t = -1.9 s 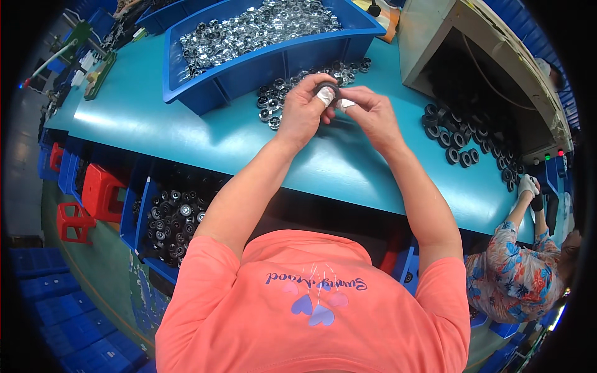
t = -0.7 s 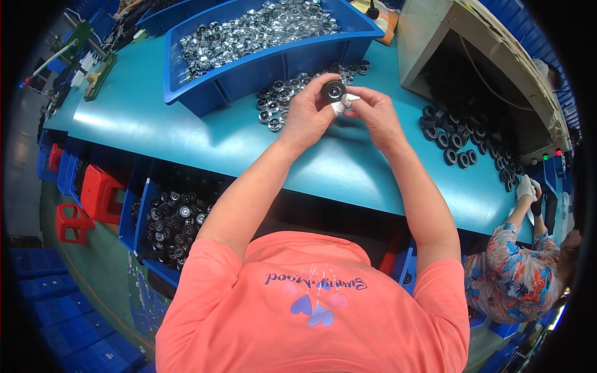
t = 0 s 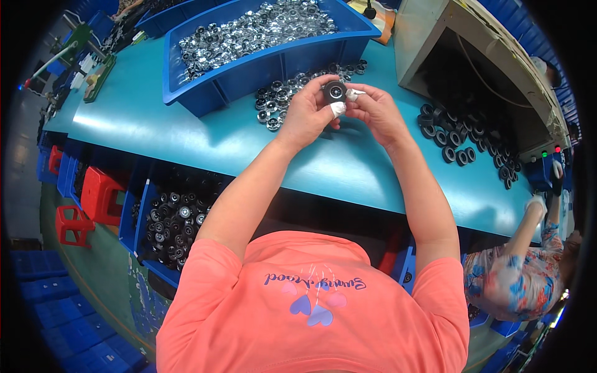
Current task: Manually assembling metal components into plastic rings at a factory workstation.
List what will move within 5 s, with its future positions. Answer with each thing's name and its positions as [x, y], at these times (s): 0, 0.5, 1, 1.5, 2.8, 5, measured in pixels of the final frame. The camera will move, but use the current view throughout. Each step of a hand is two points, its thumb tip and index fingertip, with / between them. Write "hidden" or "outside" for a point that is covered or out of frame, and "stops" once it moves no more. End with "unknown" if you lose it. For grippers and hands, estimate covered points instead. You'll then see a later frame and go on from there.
black ring with metal hub: [334, 91] [216, 165] hidden hidden hidden hidden
shiny metal hub: hidden hidden hidden hidden [362, 92] [336, 89]
left hand: [342, 105]/[338, 81] [235, 170]/[218, 148] [217, 187]/[212, 168] [327, 70]/[350, 71] [361, 110]/[353, 83] [339, 85]/[346, 79]
right hand: [351, 94]/[341, 87] [390, 103]/[389, 91] [419, 111]/[427, 108] [375, 68]/[371, 60] [362, 95]/[361, 85] [354, 94]/[352, 77]

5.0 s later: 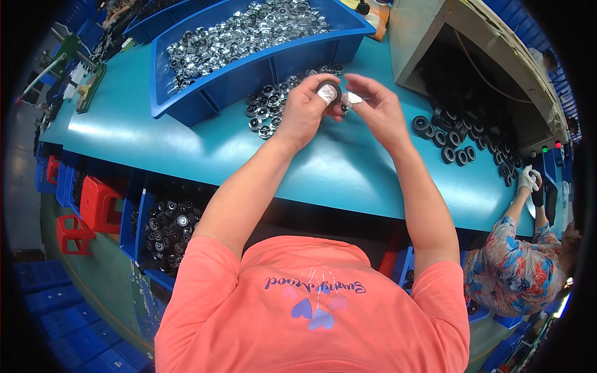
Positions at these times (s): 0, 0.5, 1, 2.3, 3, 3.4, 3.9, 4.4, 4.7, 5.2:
black plastic ring: hidden hidden hidden hidden [390, 108] [326, 94] [331, 92] [327, 95] [320, 90] [314, 88]
left hand: [331, 89]/[339, 82] [336, 91]/[342, 83] [331, 87]/[339, 79] [344, 109]/[332, 82] [189, 212]/[180, 189] [337, 105]/[336, 75] [341, 109]/[337, 80] [338, 109]/[334, 84] [307, 81]/[328, 81] [294, 79]/[319, 76]
right hand: [347, 98]/[344, 80] [347, 104]/[339, 87] [347, 106]/[339, 89] [390, 83]/[385, 72] [393, 127]/[392, 93] [341, 110]/[330, 66] [350, 112]/[340, 91] [349, 111]/[346, 98] [349, 100]/[347, 85] [344, 107]/[346, 84]

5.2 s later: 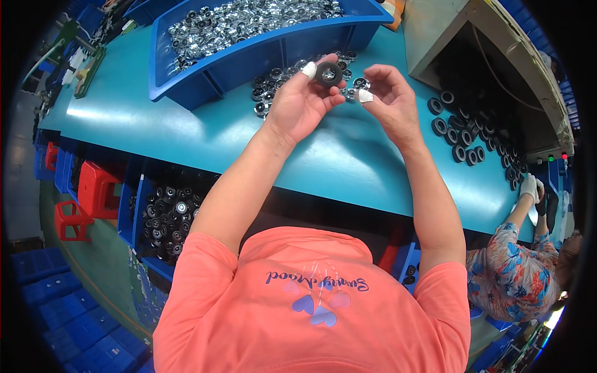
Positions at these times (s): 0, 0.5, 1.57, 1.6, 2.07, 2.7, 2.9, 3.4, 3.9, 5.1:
black plastic ring: [327, 75] [328, 74] [332, 79] [332, 79] [325, 76] [338, 84] [342, 87] [339, 87] [343, 87] [344, 88]
shiny metal hub: [361, 86] [357, 86] [358, 87] [357, 88] [356, 88] [356, 89] [351, 91] [343, 88] stops
left hand: [306, 64]/[333, 62] [306, 65]/[333, 63] [311, 65]/[329, 67] [311, 64]/[330, 67] [302, 64]/[331, 70] [323, 75]/[340, 74] [335, 80]/[348, 75] [348, 90]/[351, 76] [345, 89]/[353, 81] [350, 106]/[348, 71]
right hand: [359, 97]/[362, 73] [357, 97]/[358, 75] [358, 98]/[357, 77] [358, 98]/[357, 77] [357, 99]/[357, 77] [352, 101]/[358, 82] [350, 101]/[355, 83] [350, 102]/[352, 79] [352, 98]/[349, 86] [356, 97]/[347, 83]

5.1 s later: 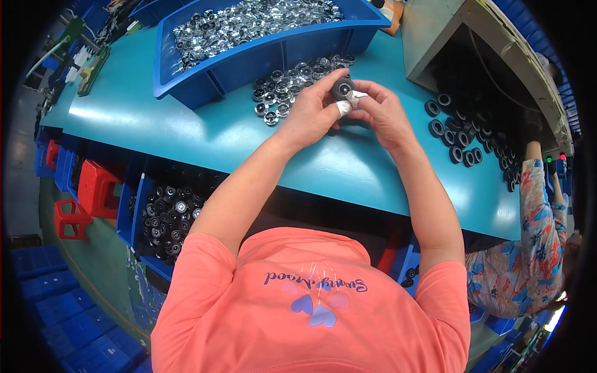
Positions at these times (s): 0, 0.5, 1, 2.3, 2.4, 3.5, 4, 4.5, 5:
black plastic ring: [342, 90] [345, 91] [324, 99] hidden hidden hidden hidden hidden hidden
shiny metal hub: [344, 90] [347, 91] [324, 98] hidden hidden hidden hidden hidden hidden
black plastic ring: [432, 108] [432, 108] [432, 108] [344, 79] [344, 79] [337, 82] [345, 88] stops
shiny metal hub: hidden hidden [351, 100] hidden hidden [371, 80] [351, 89] [367, 86] [357, 89]
left hand: [348, 106]/[346, 73] [350, 108]/[351, 78] [338, 118]/[321, 87] [330, 67]/[353, 64] [326, 66]/[350, 61] [318, 65]/[341, 74] [332, 75]/[348, 76] [335, 77]/[346, 72] [345, 82]/[350, 73]
right hand: [354, 98]/[346, 86] [355, 93]/[347, 86] [382, 79]/[371, 71] [365, 100]/[369, 83] [356, 110]/[358, 92] [379, 87]/[370, 70] [352, 101]/[358, 79] [366, 99]/[366, 76] [359, 100]/[362, 81]

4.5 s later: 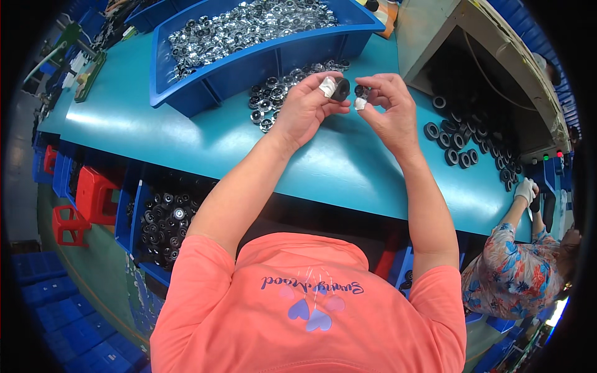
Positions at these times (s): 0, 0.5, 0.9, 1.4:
shiny metal hub: [362, 91] [352, 95] [351, 96] [336, 93]
left hand: [330, 83]/[341, 77] [340, 87]/[345, 78] [342, 91]/[349, 82] [336, 91]/[343, 81]
right hand: [361, 104]/[361, 81] [354, 105]/[357, 87] [354, 106]/[359, 89] [349, 102]/[352, 83]

